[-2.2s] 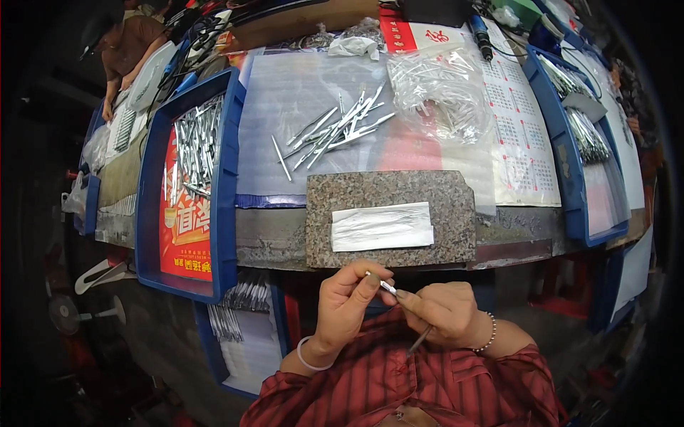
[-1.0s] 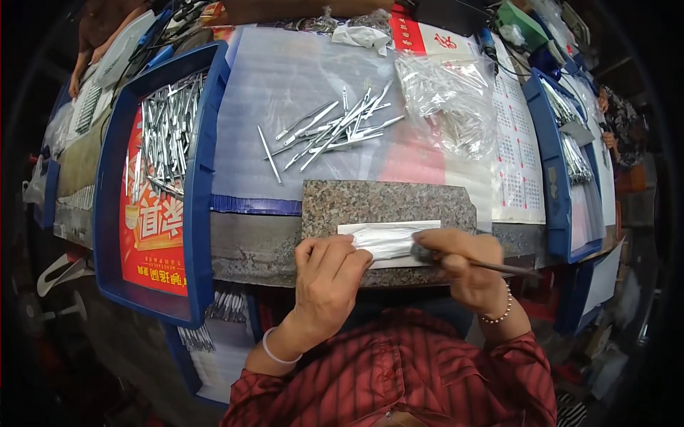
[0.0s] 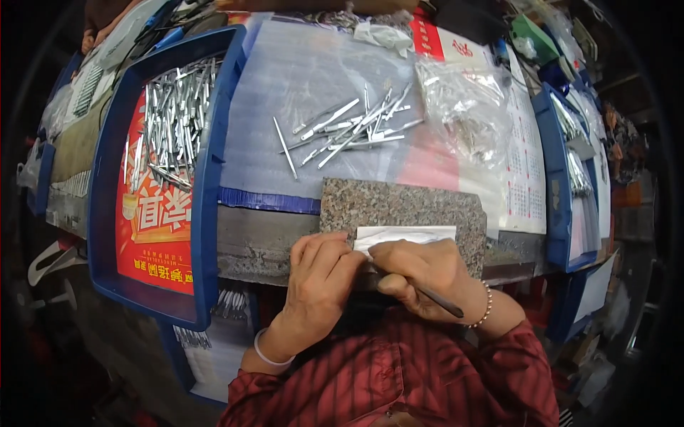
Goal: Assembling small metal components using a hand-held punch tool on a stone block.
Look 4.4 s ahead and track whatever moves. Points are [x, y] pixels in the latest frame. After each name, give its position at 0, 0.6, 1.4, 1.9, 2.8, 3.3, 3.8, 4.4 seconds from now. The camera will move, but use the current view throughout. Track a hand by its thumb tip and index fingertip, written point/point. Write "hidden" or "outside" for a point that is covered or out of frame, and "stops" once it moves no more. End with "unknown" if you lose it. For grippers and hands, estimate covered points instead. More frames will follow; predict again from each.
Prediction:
small dark metal hammer tool: [419, 286] [520, 294] [477, 266] [469, 275] [444, 288] [430, 284] [411, 304] [394, 324]
slim silver metal piece: hidden [398, 261] [399, 279] [400, 305] [370, 319] [335, 330] [179, 331] hidden
left hand: [356, 271]/[362, 255] [355, 266]/[359, 259] [348, 290]/[349, 291] [356, 315]/[358, 314] [335, 323]/[332, 325] [300, 337]/[294, 338] [178, 344]/[179, 343] [183, 370]/[179, 365]
right hand: [370, 287]/[393, 274] [505, 292]/[475, 263] [460, 274]/[444, 266] [439, 288]/[424, 285] [407, 310]/[402, 301] [399, 302]/[390, 299] [381, 318]/[378, 314] [371, 335]/[369, 329]

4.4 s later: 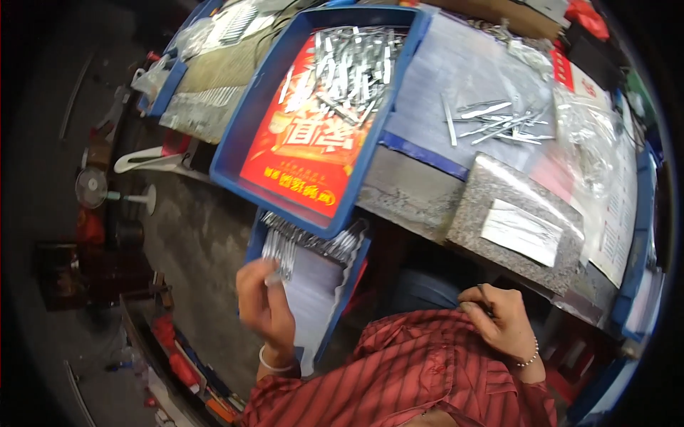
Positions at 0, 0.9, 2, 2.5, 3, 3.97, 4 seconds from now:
small dark metal hammer tool: [486, 303] [507, 297] [552, 286] [573, 241] [583, 136] [613, 275] [606, 283]
slim silver metal piece: [449, 118] [404, 116] [503, 313] [542, 340] [498, 321] [502, 304] [506, 304]
small clear plastic sleeve: hidden hidden hidden hidden hidden [568, 267] [556, 276]
left hand: [265, 283]/[266, 276] [418, 123]/[399, 101] [506, 319]/[513, 308] [544, 348]/[554, 344] [501, 328]/[509, 322] [501, 280]/[506, 278] [503, 278]/[508, 277]
right hand: [463, 309]/[463, 302] [498, 310]/[496, 299] [533, 298]/[527, 302] [551, 244]/[548, 238] [583, 157]/[586, 155] [579, 278]/[583, 270] [570, 285]/[574, 277]

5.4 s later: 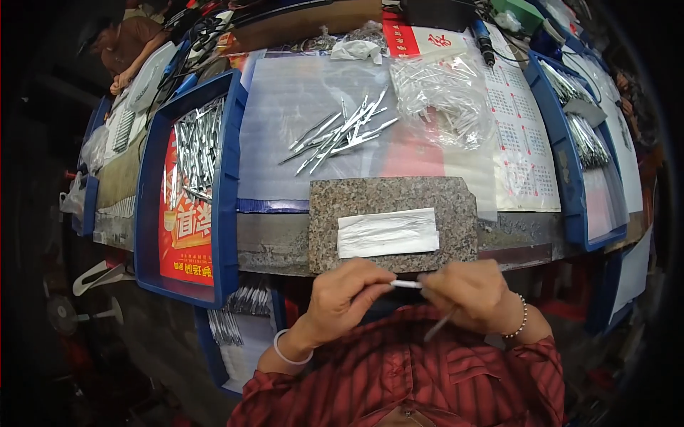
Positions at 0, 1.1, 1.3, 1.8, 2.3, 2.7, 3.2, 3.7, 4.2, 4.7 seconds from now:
small dark metal hammer tool: [439, 325] [409, 259] [429, 241] [426, 247] [424, 286] [431, 255] [497, 237] [491, 229] [416, 285] [386, 296]
slim silver metal piece: [401, 283] [374, 254] [369, 249] [369, 249] [372, 248] [366, 250] [321, 281] [288, 302] [213, 331] hidden
left hand: [383, 285]/[386, 275] [366, 257]/[369, 247] [348, 255]/[349, 246] [349, 256]/[347, 248] [347, 256]/[347, 248] [344, 255]/[344, 246] unknown
right hand: [434, 296]/[431, 280] [394, 268]/[395, 248] [390, 248]/[391, 240] [387, 249]/[384, 232] [419, 313]/[388, 253] [381, 255]/[386, 241] [492, 229]/[459, 242] [476, 235]/[461, 247] [397, 299]/[394, 299] [387, 313]/[381, 309]

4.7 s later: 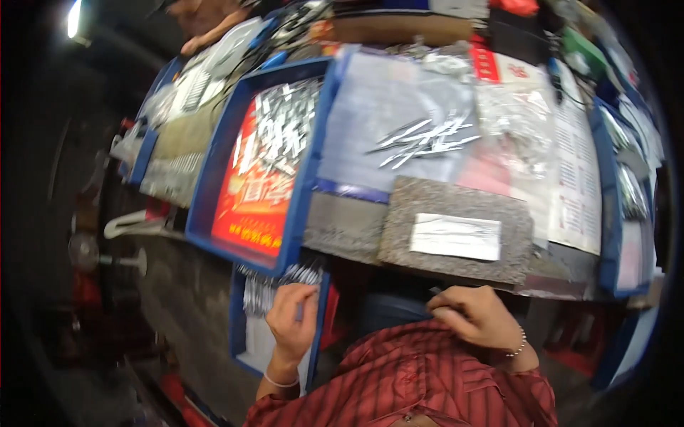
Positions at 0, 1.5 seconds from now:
small dark metal hammer tool: [445, 298] [520, 249]
left hand: [310, 291]/[312, 285] [442, 316]/[444, 302]
right hand: [441, 314]/[436, 309] [500, 257]/[500, 254]

